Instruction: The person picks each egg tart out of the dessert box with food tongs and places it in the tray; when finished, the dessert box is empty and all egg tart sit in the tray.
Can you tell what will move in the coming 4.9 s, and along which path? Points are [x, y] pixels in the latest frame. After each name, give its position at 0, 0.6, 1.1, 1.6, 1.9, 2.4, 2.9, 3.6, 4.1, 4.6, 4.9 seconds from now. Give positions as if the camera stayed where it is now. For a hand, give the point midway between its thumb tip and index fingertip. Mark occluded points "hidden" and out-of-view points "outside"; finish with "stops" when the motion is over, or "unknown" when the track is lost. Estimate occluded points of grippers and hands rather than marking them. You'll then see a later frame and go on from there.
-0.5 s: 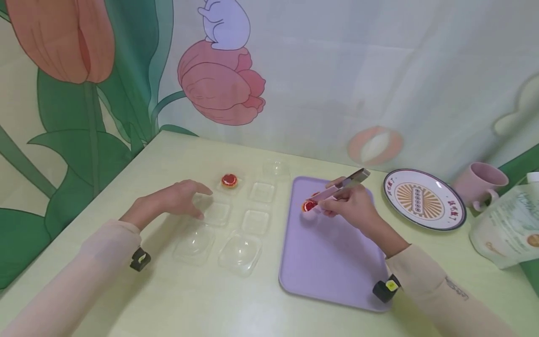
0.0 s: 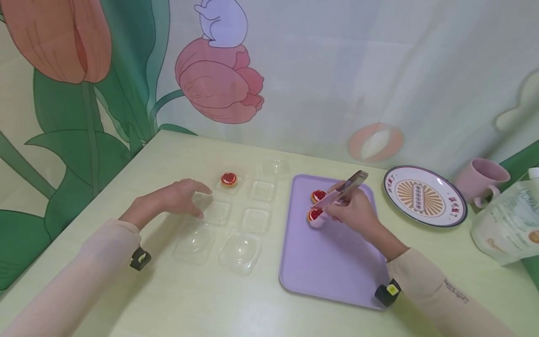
metal food tongs with pink tips: [339, 193] [345, 191] [346, 185] [328, 165] [303, 160] [268, 155] [249, 155] [242, 157] [237, 157] stops
left hand: [213, 202] [214, 202] [213, 198] [215, 177] [225, 173] [231, 175] stops
right hand: [323, 199] [328, 196] [329, 189] [311, 172] [290, 164] [261, 159] [245, 158] [238, 160] stops

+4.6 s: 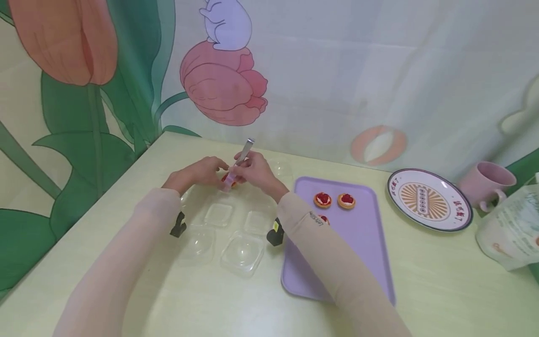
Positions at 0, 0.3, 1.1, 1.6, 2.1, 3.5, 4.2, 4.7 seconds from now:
metal food tongs with pink tips: [239, 162] [240, 162] [247, 159] [272, 150] [346, 164] [379, 200] [396, 202] [456, 231]
egg tart with red topping: [229, 179] [230, 179] [233, 175] [253, 168] [312, 180] [342, 221] stops
right hand: [235, 165] [237, 165] [244, 161] [266, 154] [327, 168] [358, 203] [373, 201] [428, 223]

